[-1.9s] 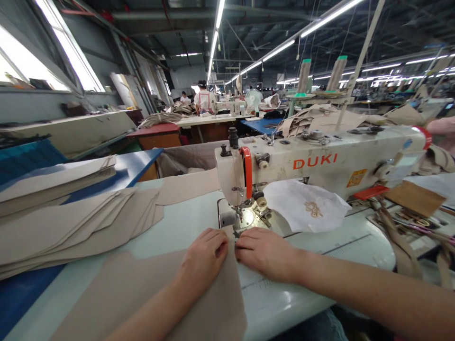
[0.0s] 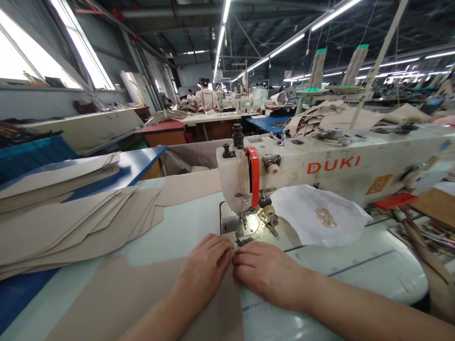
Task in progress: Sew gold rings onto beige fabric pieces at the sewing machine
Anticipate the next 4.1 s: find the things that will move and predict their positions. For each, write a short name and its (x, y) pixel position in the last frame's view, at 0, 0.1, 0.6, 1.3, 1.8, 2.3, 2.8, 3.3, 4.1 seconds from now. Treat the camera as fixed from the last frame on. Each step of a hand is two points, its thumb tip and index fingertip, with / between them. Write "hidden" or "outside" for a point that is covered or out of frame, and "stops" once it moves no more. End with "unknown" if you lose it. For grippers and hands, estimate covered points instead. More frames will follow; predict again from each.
beige fabric piece: (160, 303) (159, 304) (155, 308) (151, 311) (186, 272) (189, 258) (191, 264) (183, 272) (194, 250)
gold ring with fabric loop: (233, 251) (233, 251) (233, 247) (231, 247) (244, 227) (244, 223) (246, 224) (244, 229) (244, 225)
left hand: (231, 248)/(235, 255) (232, 247)/(235, 255) (231, 249)/(235, 254) (226, 255)/(237, 257) (241, 233)/(248, 234) (242, 226)/(247, 228) (241, 226)/(247, 227) (240, 233)/(245, 227) (237, 233)/(244, 226)
right hand: (236, 280)/(238, 279) (236, 280)/(239, 279) (235, 271)/(236, 268) (235, 272)/(237, 270) (247, 248)/(251, 247) (249, 241)/(248, 241) (248, 243)/(249, 243) (247, 253)/(248, 251) (247, 246)/(250, 245)

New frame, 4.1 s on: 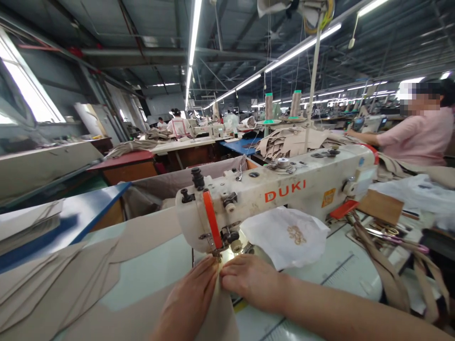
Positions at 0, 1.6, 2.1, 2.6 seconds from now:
beige fabric piece: (160, 317) hidden (154, 232) (159, 228)
right hand: (224, 292)/(228, 290) (212, 338)/(200, 335) (217, 327)/(211, 328) (213, 332)/(207, 338)

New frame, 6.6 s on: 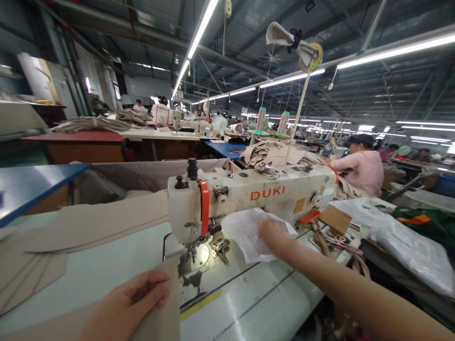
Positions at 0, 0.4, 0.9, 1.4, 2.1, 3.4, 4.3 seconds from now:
beige fabric piece: (107, 322) outside outside outside stops
gold ring: hidden (254, 221) (182, 290) (178, 291) (170, 293) (165, 296) (173, 294)
small beige fabric strip: hidden hidden (173, 294) (170, 292) (166, 294) (160, 299) (167, 298)
left hand: (171, 283)/(168, 289) (169, 285)/(172, 283) (168, 295)/(171, 292) (169, 290)/(168, 293) (169, 293)/(164, 299) (162, 300)/(152, 308) (165, 302)/(158, 304)
right hand: (256, 236)/(258, 231) (263, 228)/(256, 230) (183, 294)/(181, 292) unknown

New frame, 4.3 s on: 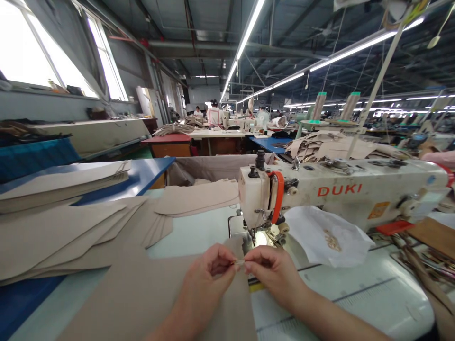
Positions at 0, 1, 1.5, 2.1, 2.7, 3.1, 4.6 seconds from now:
beige fabric piece: (164, 298) (169, 315) (172, 328) (172, 330) (173, 316) (177, 312) (177, 310)
gold ring: (244, 262) (246, 260) (245, 258) (253, 264) (249, 263) (248, 264) (247, 268)
left hand: (239, 266)/(234, 266) (230, 273)/(233, 246) (242, 266)/(246, 272) (241, 265)/(245, 273) (240, 265)/(246, 272) (243, 264)/(247, 272) (247, 265)/(249, 271)
right hand: (246, 266)/(243, 269) (251, 266)/(246, 269) (248, 265)/(250, 270) (265, 274)/(259, 279) (251, 288)/(249, 284) (250, 288)/(249, 287) (250, 299)/(251, 298)

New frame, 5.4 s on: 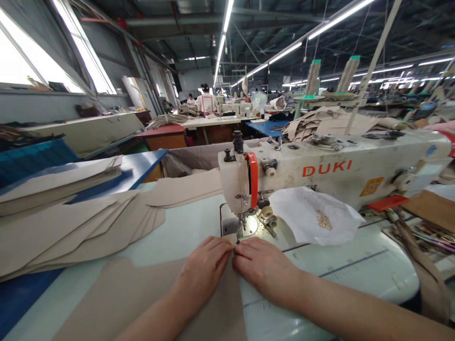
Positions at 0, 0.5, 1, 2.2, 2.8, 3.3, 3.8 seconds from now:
beige fabric piece: (160, 303) (168, 295) (189, 262) (187, 267) (186, 259) (188, 256) (190, 257)
gold ring: (234, 248) (237, 244) (245, 225) stops
small beige fabric strip: (231, 246) (235, 242) (242, 223) hidden hidden hidden hidden
left hand: (229, 250)/(236, 254) (232, 247)/(239, 250) (242, 226)/(246, 230) (238, 231)/(244, 228) (237, 235)/(244, 229) (237, 231)/(242, 226) (238, 230)/(243, 225)
right hand: (237, 269)/(236, 268) (240, 265)/(242, 264) (248, 242)/(248, 240) (247, 252)/(247, 252) unknown

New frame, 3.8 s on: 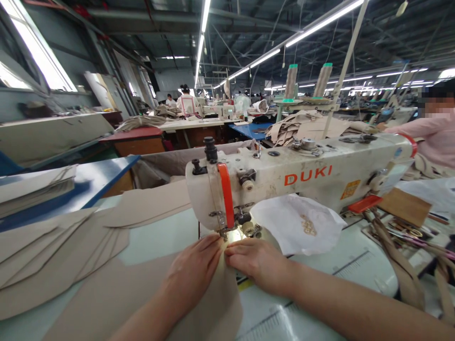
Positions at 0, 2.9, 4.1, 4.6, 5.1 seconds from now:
beige fabric piece: (153, 298) (147, 209) stops
beige fabric piece: (21, 251) outside outside (110, 323) outside
left hand: (218, 250)/(224, 242) (168, 339)/(165, 336) unknown
right hand: (230, 267)/(228, 269) (225, 327)/(212, 321) outside/(167, 337) outside/(172, 326) outside

